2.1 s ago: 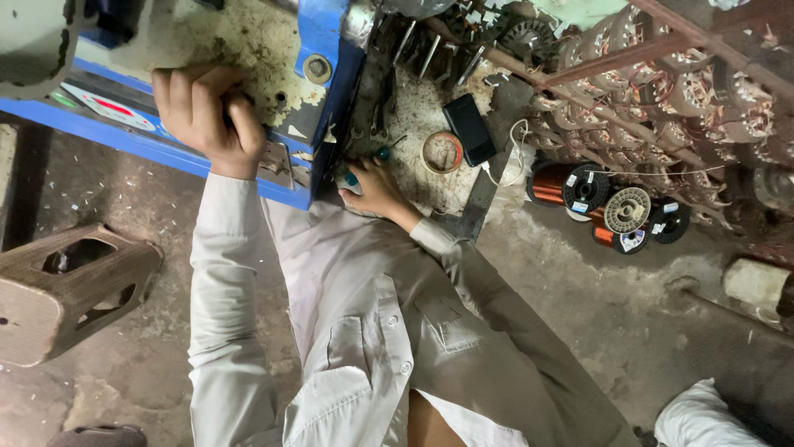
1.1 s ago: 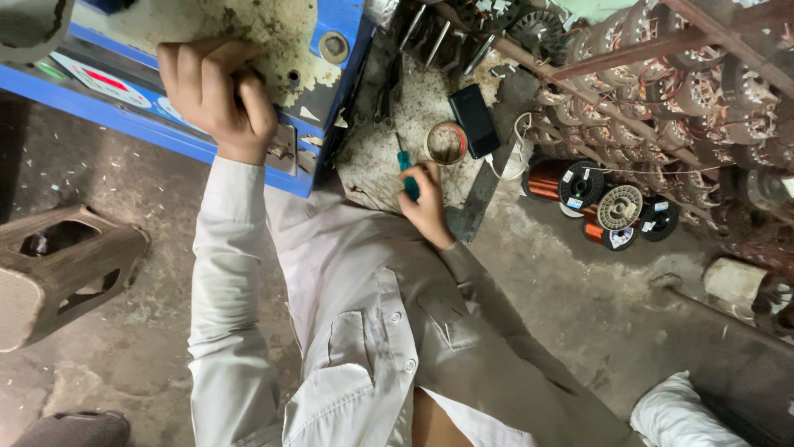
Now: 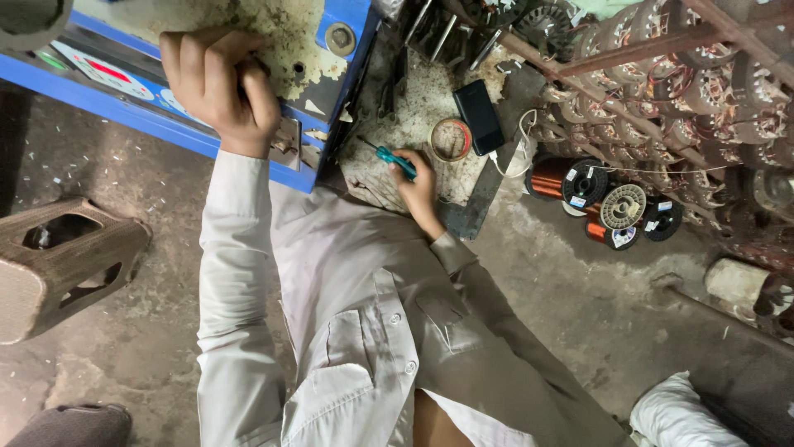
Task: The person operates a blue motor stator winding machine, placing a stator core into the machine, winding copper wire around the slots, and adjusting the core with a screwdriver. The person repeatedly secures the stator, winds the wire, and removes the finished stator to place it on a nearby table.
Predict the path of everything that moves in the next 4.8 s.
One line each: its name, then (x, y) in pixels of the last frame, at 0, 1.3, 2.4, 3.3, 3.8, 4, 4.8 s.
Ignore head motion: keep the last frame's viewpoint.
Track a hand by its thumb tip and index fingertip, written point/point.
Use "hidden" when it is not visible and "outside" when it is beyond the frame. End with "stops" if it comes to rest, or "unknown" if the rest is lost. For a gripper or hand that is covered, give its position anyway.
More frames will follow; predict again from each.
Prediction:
teal-handled screwdriver: (390, 156) (390, 167) (391, 161) (365, 153) (358, 164) (359, 165) (364, 159)
left hand: (248, 59)/(250, 42) (247, 56)/(255, 40) (245, 57)/(252, 42) (247, 72)/(237, 49) (240, 63)/(233, 45) (241, 70)/(229, 55) outside
right hand: (392, 164)/(396, 153) (384, 173)/(389, 165) (390, 171)/(394, 154) (368, 159)/(364, 142) (363, 170)/(360, 154) (364, 170)/(360, 153) (362, 169)/(370, 153)

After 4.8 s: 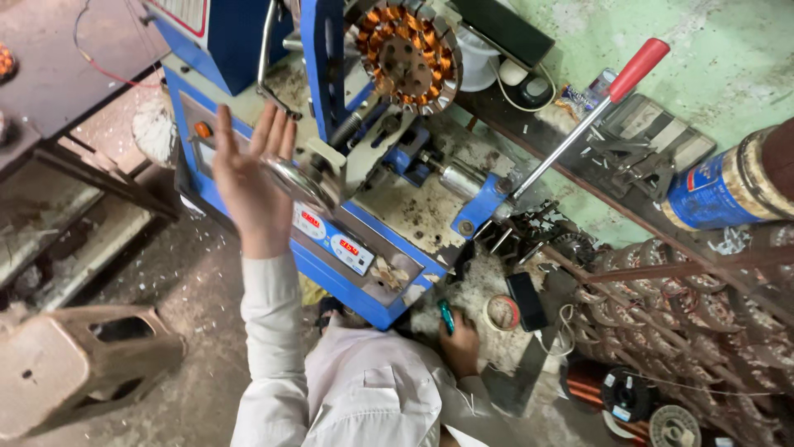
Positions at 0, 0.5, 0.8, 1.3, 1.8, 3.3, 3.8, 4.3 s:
copper-wound stator core: (406, 57) (406, 57) (406, 57) (412, 71) (413, 62) (434, 92) (431, 89) (428, 83)
metal lever with red grip: (595, 114) (595, 114) (595, 114) (595, 115) (593, 146) (541, 251) (536, 229) (574, 142)
left hand: (214, 148)/(224, 109) (290, 304)/(291, 287) (404, 148)/(370, 108) (454, 98)/(361, 55) (465, 79)/(362, 52) (446, 109)/(364, 29) (441, 107)/(357, 27) (443, 109)/(357, 27)
right hand: (443, 322)/(450, 310) (429, 320)/(444, 291) (583, 222)/(577, 223) (666, 6)/(647, 40) (672, 66)/(632, 133) (532, 289)/(548, 294) (559, 259)/(563, 264) (675, 30)/(656, 87)

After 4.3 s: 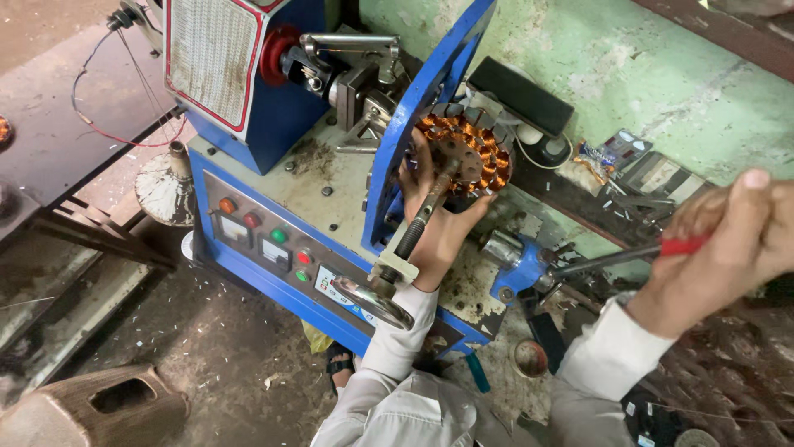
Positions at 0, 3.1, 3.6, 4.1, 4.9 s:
metal lever with red grip: (639, 252) (622, 190) stops
left hand: (491, 199)/(415, 129) (359, 331)/(361, 306) (487, 341)/(489, 319) (488, 349)/(498, 332) (478, 351)/(490, 337)
right hand: (753, 176)/(731, 220) (444, 144)/(443, 144) (433, 132)/(424, 122) (493, 147)/(495, 138) (449, 227)/(503, 185)

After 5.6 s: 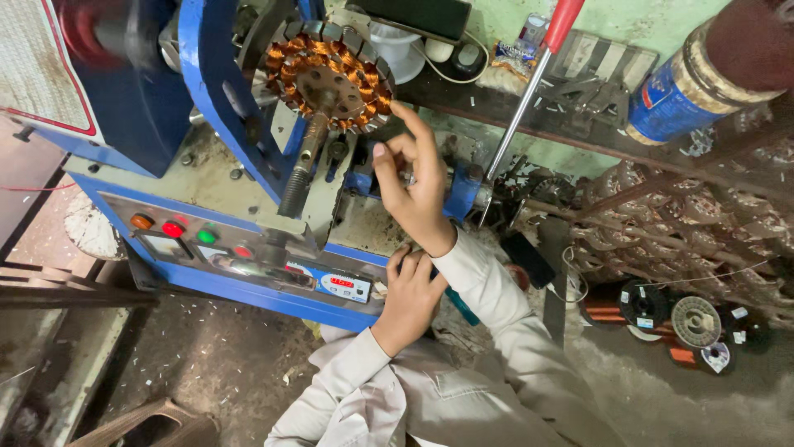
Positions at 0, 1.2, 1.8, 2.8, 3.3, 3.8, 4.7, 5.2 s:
copper-wound stator core: (329, 82) (329, 82) (329, 82) (320, 90) (316, 93) (306, 95) (301, 87) (301, 90)
right hand: (382, 148)/(402, 100) (373, 147)/(387, 90) (374, 141)/(395, 82) (355, 121)/(361, 58) (369, 132)/(360, 57) (319, 86)/(309, 47) (316, 77)/(310, 44) (338, 74)/(312, 46)

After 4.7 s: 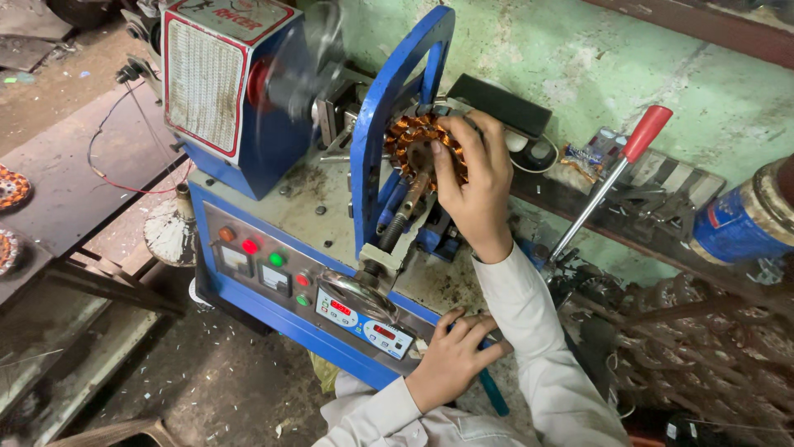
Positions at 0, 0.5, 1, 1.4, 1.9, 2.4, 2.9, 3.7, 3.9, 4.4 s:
right hand: (441, 143)/(448, 119) (459, 145)/(448, 121) (459, 143)/(481, 112) (455, 142)/(469, 119) (456, 142)/(468, 120) stops

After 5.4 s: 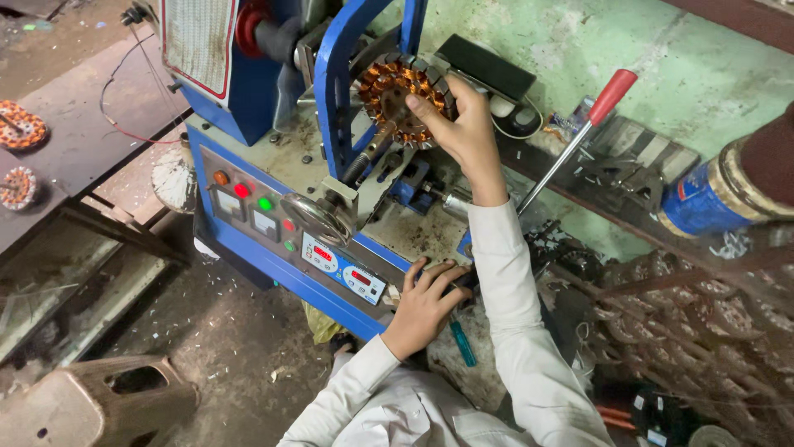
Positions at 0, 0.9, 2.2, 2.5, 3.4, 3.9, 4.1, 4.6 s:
copper-wound stator core: (403, 102) (408, 100) (408, 100) (408, 100) (408, 100) (408, 100) (408, 100) (412, 120)
metal lever with red grip: (576, 144) (576, 144) (576, 144) (576, 144) (576, 144) (576, 144) (576, 144) (582, 161)
left hand: (452, 303)/(467, 294) (472, 289)/(447, 251) (456, 264)/(425, 250) (466, 291)/(449, 258) (314, 309)/(333, 287) (310, 240)/(323, 244) (404, 238)/(406, 213) (365, 124)/(390, 93)
right hand: (410, 99)/(417, 80) (385, 259)/(394, 243) (383, 261)/(391, 246) (383, 263)/(391, 246) (473, 249)/(463, 247) (529, 243)/(520, 244) (621, 123)/(621, 126) (651, 28)/(623, 69)

